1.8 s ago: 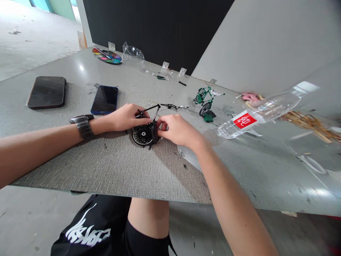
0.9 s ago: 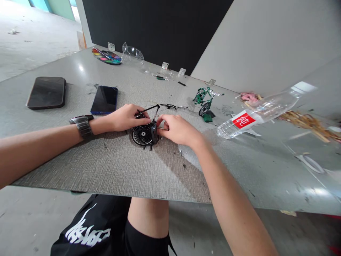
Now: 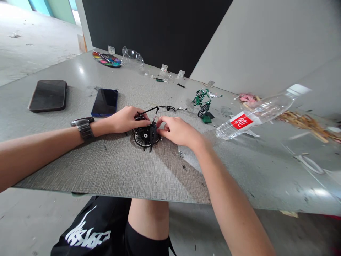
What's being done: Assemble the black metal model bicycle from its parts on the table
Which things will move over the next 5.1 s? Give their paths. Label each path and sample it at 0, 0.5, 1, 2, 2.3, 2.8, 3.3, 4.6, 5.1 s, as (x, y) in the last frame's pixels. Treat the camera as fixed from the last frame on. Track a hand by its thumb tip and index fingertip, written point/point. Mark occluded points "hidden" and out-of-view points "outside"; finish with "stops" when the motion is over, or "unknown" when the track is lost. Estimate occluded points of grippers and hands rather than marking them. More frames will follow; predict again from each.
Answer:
black model bicycle frame with rear wheel: (146, 128) (146, 128) (145, 128) (145, 128) (144, 128) (144, 128) (144, 127) (144, 124) (143, 121)
small black rack piece with thin struts: hidden hidden hidden (162, 128) (162, 128) hidden hidden (158, 119) (157, 114)
left hand: (151, 123)/(148, 124) (151, 123)/(148, 124) (151, 123)/(148, 124) (151, 123)/(148, 124) (151, 123)/(148, 124) (151, 123)/(148, 124) (150, 123)/(148, 124) (149, 118)/(147, 122) (149, 114)/(146, 117)
right hand: (158, 130)/(157, 129) (160, 126)/(158, 124) (159, 128)/(161, 128) (155, 132)/(160, 128) (155, 132)/(161, 128) (164, 116)/(165, 121) (155, 121)/(158, 123) (152, 120)/(154, 120) (152, 113)/(155, 117)

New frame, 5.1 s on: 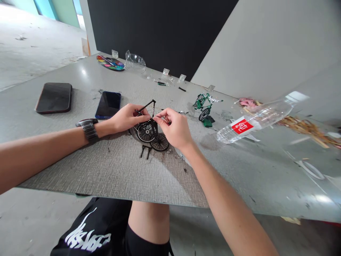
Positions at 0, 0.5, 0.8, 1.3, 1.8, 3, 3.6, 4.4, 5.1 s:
black model bicycle frame with rear wheel: (146, 124) (147, 122) (146, 121) (146, 119) (148, 120) (148, 130) stops
left hand: (151, 118)/(148, 121) (152, 117)/(149, 120) (151, 115)/(149, 117) (151, 114)/(149, 117) (152, 113)/(150, 116) (152, 116)/(152, 120) (154, 119)/(155, 114) (152, 110)/(154, 111) (154, 112)/(156, 109)
right hand: (155, 117)/(158, 120) (152, 117)/(152, 117) (153, 117)/(159, 127) (156, 114)/(167, 127) (157, 118)/(157, 119) (156, 127)/(159, 122) (167, 121)/(168, 122) (184, 115)/(179, 121) (159, 121)/(162, 120)

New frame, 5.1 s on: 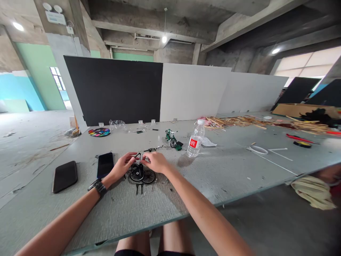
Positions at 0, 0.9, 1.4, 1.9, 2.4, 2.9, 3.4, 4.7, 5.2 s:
black model bicycle frame with rear wheel: (136, 169) (140, 163) (136, 162) (135, 162) (133, 157) stops
left hand: (135, 157)/(137, 154) (138, 164)/(138, 154) (133, 161)/(134, 153) (133, 160)/(133, 152) (130, 156)/(129, 151) (130, 156)/(128, 152) (130, 156)/(129, 152) (132, 157)/(132, 155) (132, 158)/(129, 153)
right hand: (141, 161)/(143, 160) (140, 153)/(142, 153) (138, 156)/(140, 155) (140, 158)/(140, 156) (139, 161)/(141, 156) (139, 160)/(140, 157) (138, 160)/(141, 158) (135, 160)/(137, 155) (138, 156)/(139, 157)

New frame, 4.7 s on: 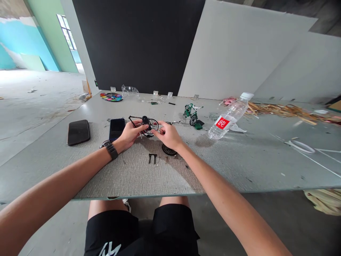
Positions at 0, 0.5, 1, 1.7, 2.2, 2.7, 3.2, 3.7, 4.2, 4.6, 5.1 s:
right hand: (151, 130)/(154, 126) (156, 126)/(157, 127) (155, 127)/(155, 129) (157, 126)/(156, 128) (157, 128)/(156, 128) (157, 128)/(157, 128) (157, 125)/(157, 125) (155, 127)/(159, 129) (156, 127)/(157, 131) (155, 128)/(158, 131) (155, 130)/(157, 135)

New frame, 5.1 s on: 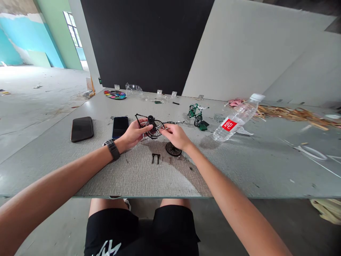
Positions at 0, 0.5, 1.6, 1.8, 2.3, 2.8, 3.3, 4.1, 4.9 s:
small black rack piece with thin struts: (164, 129) (162, 129) (161, 131) (162, 132) (163, 133) (163, 134) (164, 136) (180, 137) (168, 138)
left hand: (154, 126)/(152, 122) (153, 125)/(152, 122) (154, 126)/(151, 122) (154, 127)/(150, 122) (155, 131)/(151, 124) (155, 132)/(151, 124) (156, 133)/(152, 125) (152, 128)/(146, 122) (152, 127)/(145, 122)
right hand: (159, 129)/(161, 135) (159, 130)/(164, 136) (157, 132)/(162, 137) (158, 133)/(162, 138) (158, 135)/(165, 139) (158, 136)/(165, 140) (158, 138)/(165, 141) (176, 130)/(174, 132) (162, 141)/(165, 143)

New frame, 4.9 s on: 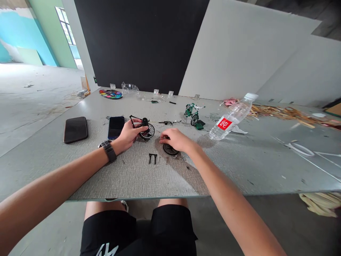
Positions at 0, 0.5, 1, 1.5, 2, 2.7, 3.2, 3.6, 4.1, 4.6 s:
small black rack piece with thin struts: (165, 137) (165, 132) (172, 133) stops
right hand: (159, 141)/(162, 142) (161, 134)/(161, 135) (171, 133)/(169, 133) (168, 125)/(166, 124) (164, 126)/(164, 129) (172, 137)/(166, 138) (172, 130)/(168, 130) (172, 131)/(169, 133) (161, 162)/(164, 162) (174, 131)/(174, 132)

